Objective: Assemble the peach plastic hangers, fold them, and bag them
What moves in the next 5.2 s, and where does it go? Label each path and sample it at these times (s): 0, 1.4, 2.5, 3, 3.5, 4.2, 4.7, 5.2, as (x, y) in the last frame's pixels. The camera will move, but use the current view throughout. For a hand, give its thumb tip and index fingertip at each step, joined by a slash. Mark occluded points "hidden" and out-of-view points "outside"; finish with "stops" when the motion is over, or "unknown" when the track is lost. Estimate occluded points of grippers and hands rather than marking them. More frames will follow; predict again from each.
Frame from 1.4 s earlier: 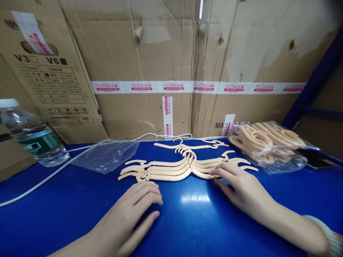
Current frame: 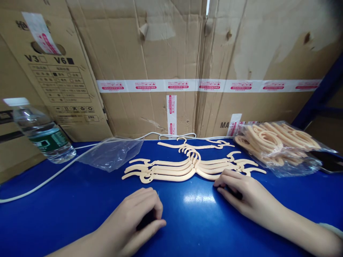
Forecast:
peach hanger end piece: (219, 141) (219, 141) (219, 141) (219, 141) (219, 141) (219, 141) (219, 141) (209, 149)
left hand: (160, 215)/(158, 224) (158, 209)/(159, 217) (159, 208)/(160, 216) (159, 206)/(163, 211) (170, 205)/(175, 208) (169, 207)/(175, 209) (169, 208)/(175, 209) (170, 206)/(176, 205)
right hand: (222, 186)/(215, 190) (222, 185)/(234, 194) (222, 180)/(228, 190) (221, 181)/(230, 191) (217, 185)/(228, 195) (229, 142)/(225, 144) (219, 143)/(220, 137) unknown

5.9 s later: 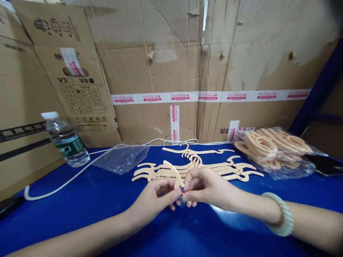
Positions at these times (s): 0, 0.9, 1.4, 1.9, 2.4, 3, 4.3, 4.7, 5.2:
peach folding hanger: (188, 151) (190, 144) (199, 156) (205, 165) (204, 172) (199, 160) (188, 159) stops
peach folding hanger: (197, 173) (197, 173) (197, 173) (197, 173) (197, 173) (197, 173) (188, 155) stops
peach folding hanger: (195, 168) (195, 168) (195, 168) hidden hidden hidden (188, 152) stops
peach folding hanger: (194, 165) (194, 165) hidden hidden hidden hidden (187, 150) stops
peach folding hanger: (193, 163) (193, 163) (193, 163) (193, 163) (193, 163) (193, 163) (186, 147) stops
peach hanger end piece: (176, 175) (153, 167) (140, 164) (144, 167) (145, 169) (135, 172) hidden hidden hidden
left hand: (186, 192)/(182, 197) (172, 174)/(168, 179) (162, 170)/(158, 173) (160, 170)/(157, 174) (160, 174)/(157, 180) (160, 173)/(152, 177) (178, 195)/(176, 169) (174, 189)/(174, 167) (170, 194)/(178, 179)
right hand: (179, 198)/(185, 191) (212, 147)/(211, 149) (226, 168)/(219, 164) (229, 171)/(222, 169) (228, 175)/(222, 174) (226, 178)/(218, 171) (200, 166)/(200, 153) (204, 165)/(199, 153) (216, 174)/(204, 166)

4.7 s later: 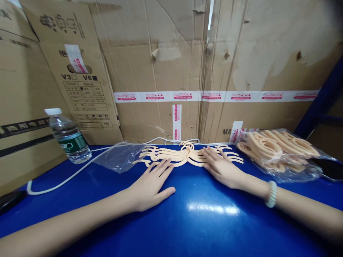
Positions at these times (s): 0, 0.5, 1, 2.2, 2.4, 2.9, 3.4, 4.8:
left hand: (175, 189)/(176, 167) (170, 194)/(179, 179) (169, 194)/(179, 179) (169, 192)/(178, 178) (171, 191)/(175, 171) (170, 187)/(173, 168) (170, 193)/(180, 184) (170, 184)/(177, 182)
right hand: (205, 165)/(201, 153) (218, 175)/(206, 166) (218, 179)/(206, 168) (215, 177)/(211, 161) (215, 176)/(210, 160) (215, 173)/(211, 160) (216, 172)/(210, 162) (219, 169)/(214, 171)

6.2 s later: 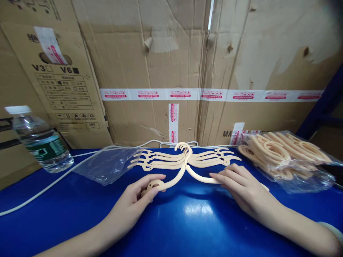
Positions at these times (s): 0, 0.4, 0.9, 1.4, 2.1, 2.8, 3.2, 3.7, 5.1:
peach folding hanger: (185, 166) (185, 165) (185, 163) (183, 223) (188, 220) (193, 224) (191, 221) (188, 215) (185, 211)
left hand: (160, 186)/(166, 180) (159, 181)/(162, 174) (157, 179)/(160, 169) (166, 184)/(157, 175) (177, 215)/(181, 207) (176, 237)/(188, 198) (169, 222)/(177, 216) (174, 228)/(182, 216) (163, 203)/(169, 199)
right hand: (226, 184)/(212, 178) (238, 177)/(224, 172) (224, 172)/(218, 167) (210, 196)/(214, 192) (213, 233)/(192, 206) (213, 232)/(193, 199) (213, 215)/(198, 201) (214, 223)/(193, 212) (226, 174)/(228, 178)

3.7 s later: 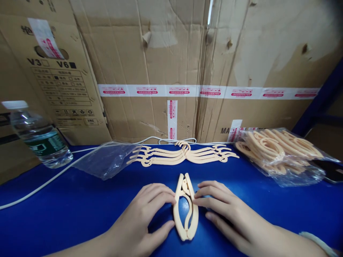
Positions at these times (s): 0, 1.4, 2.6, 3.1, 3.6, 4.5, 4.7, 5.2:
peach folding hanger: (186, 158) (189, 156) (185, 165) (183, 159) (193, 204) (190, 199) (192, 199) (194, 202)
left hand: (171, 219)/(179, 208) (161, 196)/(167, 192) (159, 181)/(162, 173) (158, 179)/(160, 167) (164, 185)/(159, 166) (171, 214)/(178, 187) (169, 222)/(179, 188) (169, 236)/(184, 191)
right hand: (209, 213)/(190, 204) (222, 169)/(224, 172) (234, 171)/(218, 167) (227, 171)/(217, 161) (218, 180)/(214, 165) (214, 221)/(197, 198) (214, 220)/(197, 196) (214, 218)/(197, 195)

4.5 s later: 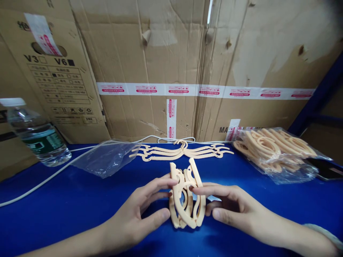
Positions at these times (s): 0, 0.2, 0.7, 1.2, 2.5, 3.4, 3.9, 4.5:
peach folding hanger: (181, 201) (181, 201) (181, 201) (181, 201) (179, 197) (174, 194) stops
peach folding hanger: (189, 196) (190, 196) (193, 198) (190, 195) (201, 191) (197, 192) stops
peach folding hanger: (184, 153) (184, 153) (184, 153) (184, 153) (184, 153) (192, 158) (207, 133) (183, 167)
left hand: (170, 210)/(178, 184) (168, 217)/(178, 184) (168, 231)/(183, 187) (169, 228)/(181, 180) (169, 241)/(193, 224) (162, 197)/(169, 186) (155, 174)/(152, 163) (158, 181)/(158, 171)
right hand: (212, 216)/(195, 194) (212, 215)/(195, 192) (212, 213)/(196, 192) (214, 219)/(197, 191) (215, 209)/(200, 196) (221, 165)/(221, 169) (232, 155)/(233, 155) (225, 176)/(217, 176)

